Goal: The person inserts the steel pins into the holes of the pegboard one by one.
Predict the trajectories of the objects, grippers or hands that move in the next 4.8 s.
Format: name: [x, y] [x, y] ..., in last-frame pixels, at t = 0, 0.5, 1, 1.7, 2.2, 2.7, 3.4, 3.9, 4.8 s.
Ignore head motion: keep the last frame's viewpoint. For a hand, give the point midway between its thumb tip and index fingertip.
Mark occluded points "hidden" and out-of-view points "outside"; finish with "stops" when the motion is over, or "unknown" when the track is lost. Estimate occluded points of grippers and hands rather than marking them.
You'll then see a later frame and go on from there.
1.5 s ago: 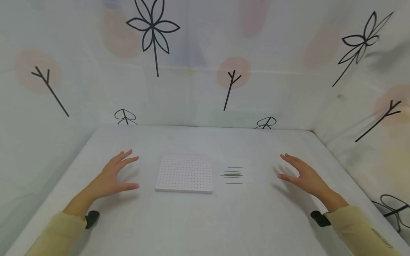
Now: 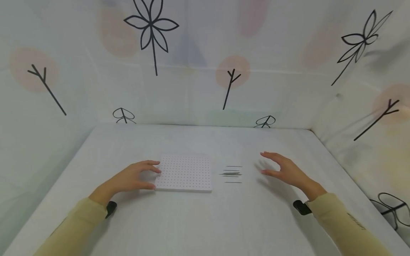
thin steel pin: [234, 166] [234, 166] [234, 166] [234, 166] [234, 166] [233, 166] [234, 167] [234, 164] [232, 158]
right hand: [268, 164] [264, 164] [260, 163] [250, 163] [245, 165] [239, 167] [240, 167] [241, 164] [238, 156]

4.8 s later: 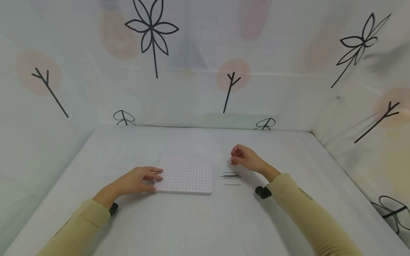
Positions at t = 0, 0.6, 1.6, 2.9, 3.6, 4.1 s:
thin steel pin: [231, 159] [222, 159] [207, 157] [201, 156] stops
right hand: [237, 157] [229, 157] [214, 154] [207, 154] stops

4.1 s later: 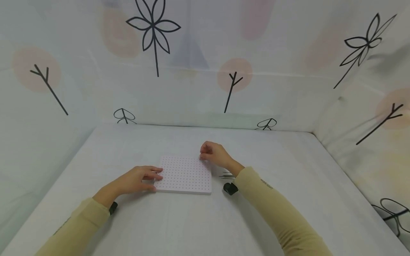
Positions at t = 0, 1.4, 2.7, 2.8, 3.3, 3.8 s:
right hand: [207, 154] [210, 154] [228, 162] [229, 163] [235, 169] [235, 173]

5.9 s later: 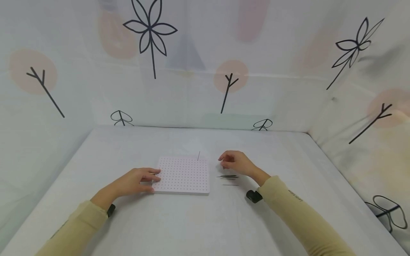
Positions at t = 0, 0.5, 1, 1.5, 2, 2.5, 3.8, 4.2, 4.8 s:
thin steel pin: [222, 164] [216, 162] [211, 162] [206, 160] [202, 159] [199, 159] stops
right hand: [226, 164] [220, 162] [215, 161] [211, 159] [207, 159] [205, 159] [205, 161] [208, 164] [216, 165]

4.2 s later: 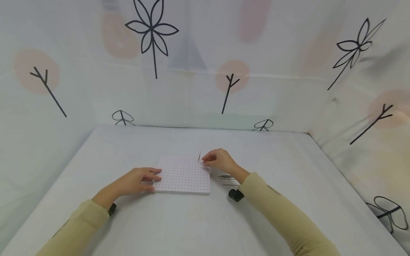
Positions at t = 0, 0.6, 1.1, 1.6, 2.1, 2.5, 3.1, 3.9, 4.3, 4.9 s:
thin steel pin: hidden hidden hidden hidden hidden [230, 175] [229, 175] [228, 172] [224, 167] [217, 163]
right hand: [209, 164] [217, 165] [226, 166] [230, 168] [234, 173] [233, 176] [233, 177] [233, 171] [227, 167] [223, 160]

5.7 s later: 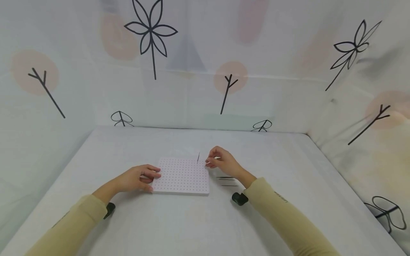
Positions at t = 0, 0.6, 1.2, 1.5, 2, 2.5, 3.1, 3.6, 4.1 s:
thin steel pin: [206, 163] [200, 161] stops
right hand: [213, 160] [207, 160] [206, 159] [206, 160] [205, 160] [205, 162] [211, 163] [221, 168] [227, 172]

